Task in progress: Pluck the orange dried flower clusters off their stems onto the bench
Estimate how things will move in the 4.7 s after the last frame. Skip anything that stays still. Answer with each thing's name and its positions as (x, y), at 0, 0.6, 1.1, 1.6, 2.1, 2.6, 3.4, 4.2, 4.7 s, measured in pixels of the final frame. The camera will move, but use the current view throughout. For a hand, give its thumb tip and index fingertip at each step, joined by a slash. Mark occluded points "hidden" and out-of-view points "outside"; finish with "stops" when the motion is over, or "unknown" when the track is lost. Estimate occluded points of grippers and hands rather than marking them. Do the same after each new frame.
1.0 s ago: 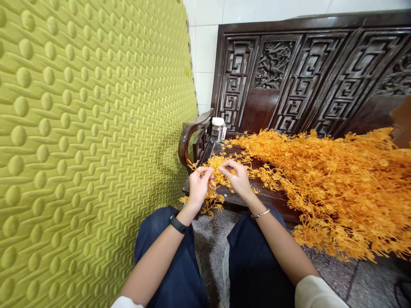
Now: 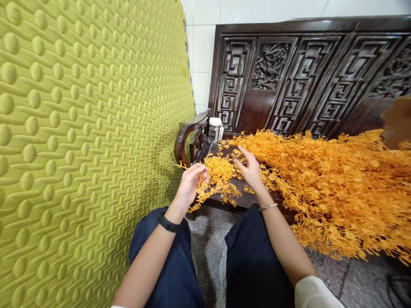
orange dried flower branch: (205, 181) (204, 179) (208, 184) (212, 187) (210, 193) (211, 185) (208, 183) (207, 181) (211, 178)
left hand: (206, 167)/(206, 172) (211, 173)/(209, 163) (216, 175)/(213, 177) (224, 173)/(219, 180) (216, 175)/(213, 181) (205, 167)/(208, 171) (223, 185)/(217, 176) (223, 179)/(222, 184) (229, 172)/(228, 179)
right hand: (236, 161)/(238, 149) (212, 176)/(214, 170) (217, 171)/(219, 172) (225, 167)/(229, 167) (269, 153)/(272, 157) (233, 164)/(234, 157) (218, 173)/(222, 170) (219, 172)/(221, 173) (230, 164)/(233, 166)

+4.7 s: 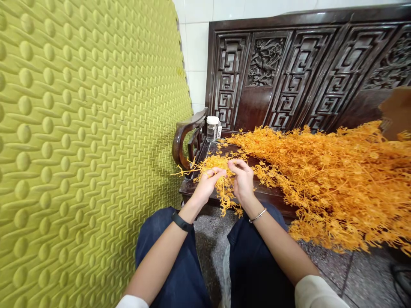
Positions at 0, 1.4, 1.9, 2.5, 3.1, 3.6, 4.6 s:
orange dried flower branch: (211, 178) (213, 177) (202, 171) (194, 172) (200, 176) (206, 180) (212, 188)
left hand: (228, 171)/(227, 178) (226, 170)/(225, 174) (206, 162)/(210, 167) (205, 165)/(199, 163) (216, 174)/(212, 171) (219, 177)/(214, 174) (220, 186)/(216, 188)
right hand: (229, 163)/(232, 165) (247, 142)/(247, 146) (225, 157)/(230, 152) (209, 170)/(215, 169) (214, 172)/(215, 167) (218, 174)/(216, 170) (253, 147)/(255, 149)

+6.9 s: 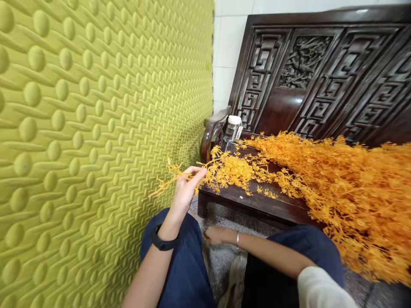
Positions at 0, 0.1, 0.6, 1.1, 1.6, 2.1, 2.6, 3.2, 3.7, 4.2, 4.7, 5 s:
orange dried flower branch: (193, 174) (195, 172) (211, 169) (221, 175) (227, 177) (227, 180) (231, 176) (224, 176) (223, 171) (239, 177) (245, 178) (253, 178)
left hand: (206, 171)/(206, 175) (203, 168)/(205, 173) (211, 166)/(215, 161) (224, 179)/(231, 172) (240, 178)/(237, 187) (242, 182)/(237, 186) (239, 180)/(238, 185) (236, 177)/(232, 176) (228, 168)/(223, 173) (162, 165)/(161, 165) (200, 163)/(202, 166) (245, 172)/(241, 189)

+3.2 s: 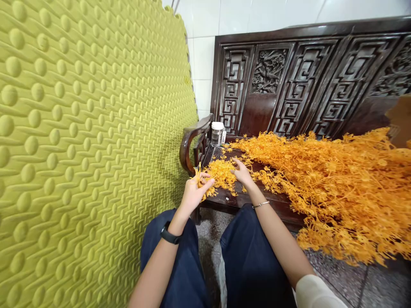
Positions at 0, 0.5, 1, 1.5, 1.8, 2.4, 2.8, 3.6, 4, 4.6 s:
orange dried flower branch: (202, 180) (200, 175) (216, 180) (222, 179) (226, 178) (230, 180) (232, 179) (201, 177) (192, 175) (183, 174)
left hand: (212, 179)/(210, 179) (203, 172)/(201, 177) (143, 176)/(142, 176) (177, 170)/(180, 173) (216, 174)/(215, 190) (177, 169)/(174, 176) (175, 166)/(174, 170) (212, 174)/(202, 173) (200, 165)/(195, 163) (199, 176)/(196, 171)
right hand: (230, 170)/(230, 158) (201, 188)/(197, 178) (218, 170)/(220, 173) (223, 168)/(224, 170) (231, 167)/(233, 170) (233, 169)/(235, 174) (234, 168)/(236, 173) (211, 177)/(213, 174) (211, 168)/(215, 166) (191, 172)/(188, 169)

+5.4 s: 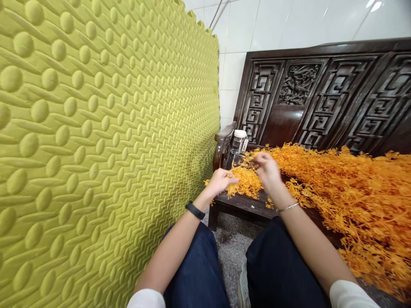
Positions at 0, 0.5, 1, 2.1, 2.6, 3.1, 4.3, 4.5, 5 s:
orange dried flower branch: (220, 181) (220, 164) (225, 162) (215, 162) (223, 164) (219, 158) (229, 164) (230, 165) (232, 162)
left hand: (242, 179)/(236, 184) (229, 164)/(226, 166) (234, 164)/(229, 167) (220, 154)/(216, 156) (234, 163)/(230, 166) (222, 158)/(221, 161) (226, 157)/(234, 151) (232, 162)/(238, 153) (245, 164)/(243, 168)
right hand: (259, 154)/(262, 157) (254, 168)/(260, 163) (229, 171)/(233, 171) (250, 173)/(250, 165) (231, 170)/(232, 174) (224, 187)/(228, 197) (237, 175)/(235, 170) (243, 168)/(240, 168) (244, 169)/(246, 171)

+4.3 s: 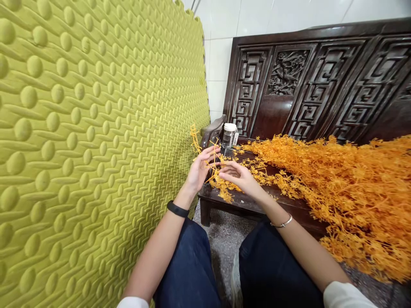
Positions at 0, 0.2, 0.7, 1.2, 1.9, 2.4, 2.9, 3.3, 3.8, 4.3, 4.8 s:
orange dried flower branch: (213, 162) (214, 162) (217, 159) (226, 146) (221, 141) (220, 153) (209, 158) (215, 157) (209, 157) (198, 156) (198, 156)
left hand: (209, 155)/(217, 148) (214, 159)/(222, 149) (230, 161)/(229, 164) (238, 145)/(237, 153) (228, 134)/(237, 135) (224, 141)/(238, 143) (234, 160)/(236, 158) (226, 163)/(220, 176) (223, 155)/(221, 169) (209, 150)/(219, 161) (210, 148)/(218, 151)
right hand: (221, 173)/(220, 167) (227, 165)/(226, 165) (229, 166)/(232, 168) (236, 167)/(240, 172) (251, 159)/(255, 163) (238, 162)/(235, 162) (226, 165)/(225, 166) (224, 171)/(228, 173) (227, 174)/(228, 179) (242, 159)/(243, 158) (230, 170)/(225, 164)

